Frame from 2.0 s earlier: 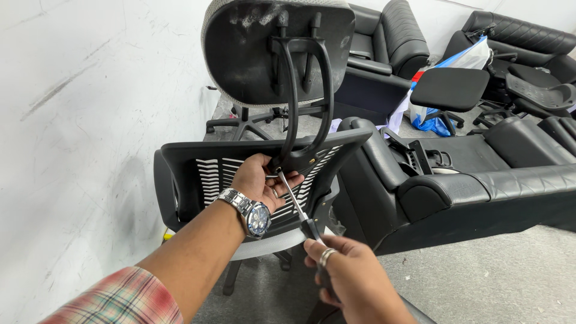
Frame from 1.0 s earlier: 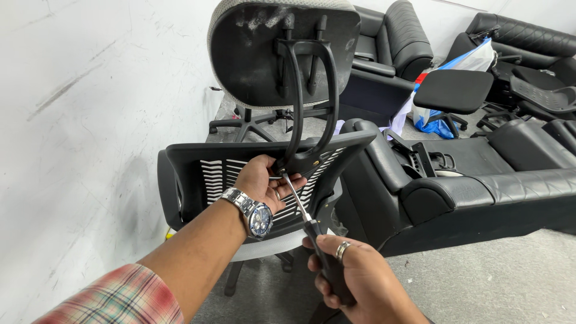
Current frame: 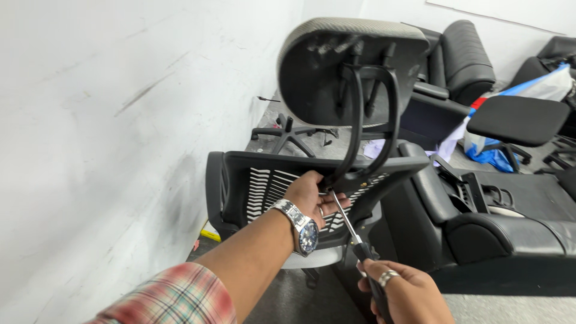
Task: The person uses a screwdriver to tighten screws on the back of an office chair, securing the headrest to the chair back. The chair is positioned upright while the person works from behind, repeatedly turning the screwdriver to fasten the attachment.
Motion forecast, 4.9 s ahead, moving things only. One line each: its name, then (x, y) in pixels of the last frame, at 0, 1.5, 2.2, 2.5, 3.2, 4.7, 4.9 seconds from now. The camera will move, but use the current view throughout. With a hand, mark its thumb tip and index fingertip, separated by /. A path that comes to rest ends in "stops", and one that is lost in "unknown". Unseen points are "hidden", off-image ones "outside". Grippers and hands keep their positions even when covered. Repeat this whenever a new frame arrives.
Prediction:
black-handled screwdriver: (362, 252) (358, 253) (356, 253) (355, 250) (350, 255) (350, 260) (351, 260)
right hand: (372, 265)/(367, 273) (379, 266)/(372, 266) (373, 263)/(364, 257) (356, 267)/(366, 242) (370, 269)/(364, 266) (355, 264)/(350, 274) (351, 264)/(353, 273)

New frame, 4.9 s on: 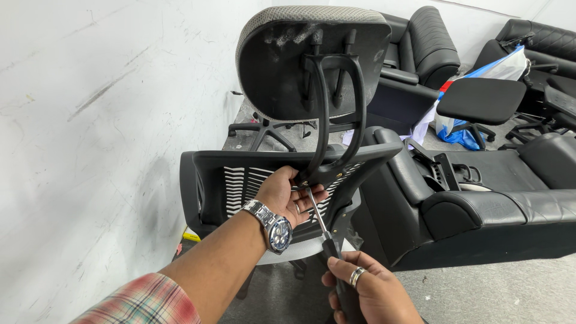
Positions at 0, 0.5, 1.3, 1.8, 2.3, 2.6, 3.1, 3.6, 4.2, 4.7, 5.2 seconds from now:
black-handled screwdriver: (330, 250) (331, 252) (333, 247) (336, 246) (338, 242) (338, 241) (339, 245) (339, 240) (343, 240) (343, 238) (335, 243)
right hand: (330, 254)/(333, 263) (327, 259)/(334, 264) (344, 253)/(331, 262) (346, 250)/(334, 256) (348, 242)/(343, 257) (345, 241)/(336, 250) (344, 250)/(339, 254) (344, 245)/(340, 251) (354, 245)/(346, 259) (357, 238)/(338, 252) (349, 245)/(332, 258)

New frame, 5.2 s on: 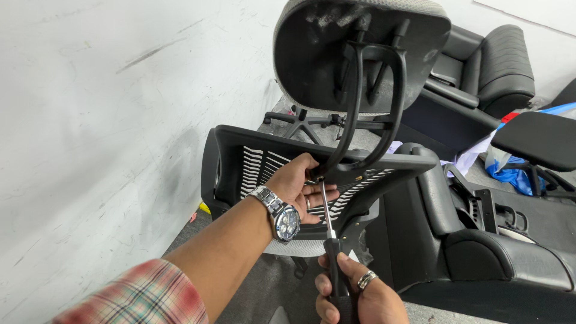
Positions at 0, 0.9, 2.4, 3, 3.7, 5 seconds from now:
black-handled screwdriver: (333, 249) (330, 252) (342, 251) (342, 250) (384, 262) (376, 257)
left hand: (316, 163)/(327, 176) (313, 164)/(329, 171) (317, 165)/(330, 173) (315, 164)/(328, 174) (333, 188)/(321, 141) (338, 187)/(316, 166)
right hand: (348, 254)/(327, 264) (344, 259)/(315, 261) (359, 258)/(325, 244) (337, 260)/(344, 253) (390, 268)/(382, 272) (372, 263)/(370, 263)

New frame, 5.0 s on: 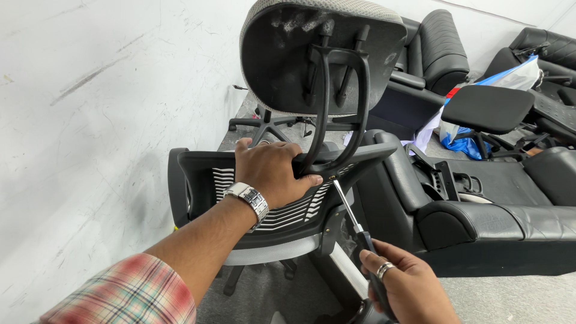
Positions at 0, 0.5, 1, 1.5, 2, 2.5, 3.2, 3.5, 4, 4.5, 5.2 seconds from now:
right hand: (362, 249)/(360, 249) (371, 242)/(351, 257) (362, 252)/(369, 252) (377, 240)/(354, 252) (360, 250)/(358, 253) (372, 237)/(348, 250) (390, 236)/(363, 241) (384, 237)/(360, 238) (370, 253)/(348, 257) (369, 252)/(356, 262) (356, 259)/(368, 248)

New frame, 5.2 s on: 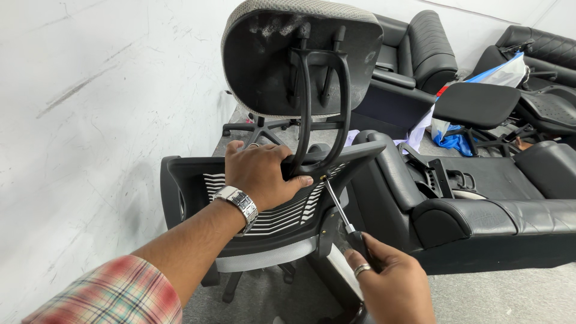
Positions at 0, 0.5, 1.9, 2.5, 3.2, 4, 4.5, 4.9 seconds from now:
right hand: (351, 253)/(362, 242) (363, 247)/(348, 259) (371, 240)/(346, 253) (352, 247)/(354, 246) (364, 234)/(349, 248) (366, 234)/(352, 253) (351, 249)/(364, 241) (357, 234)/(345, 251)

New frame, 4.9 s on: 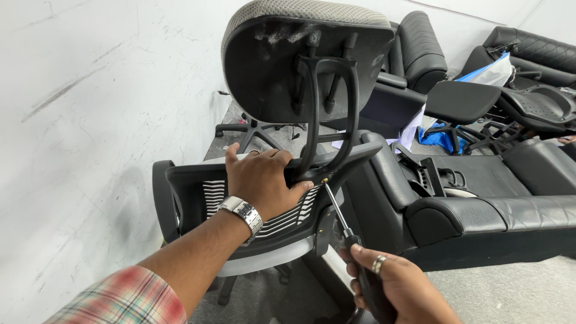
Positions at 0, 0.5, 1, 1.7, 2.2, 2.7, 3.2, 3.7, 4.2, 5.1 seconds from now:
black-handled screwdriver: (354, 245) (354, 241) (359, 240) (363, 236) (358, 241) (359, 240) (368, 237) (363, 248) stops
right hand: (356, 243)/(344, 260) (348, 244)/(347, 265) (365, 239)/(352, 255) (362, 249)/(372, 240) (356, 250)/(360, 258) (360, 238)/(355, 254) (361, 243)/(376, 236) (369, 237)/(356, 264) (380, 247)/(363, 260) (375, 251)/(364, 258)

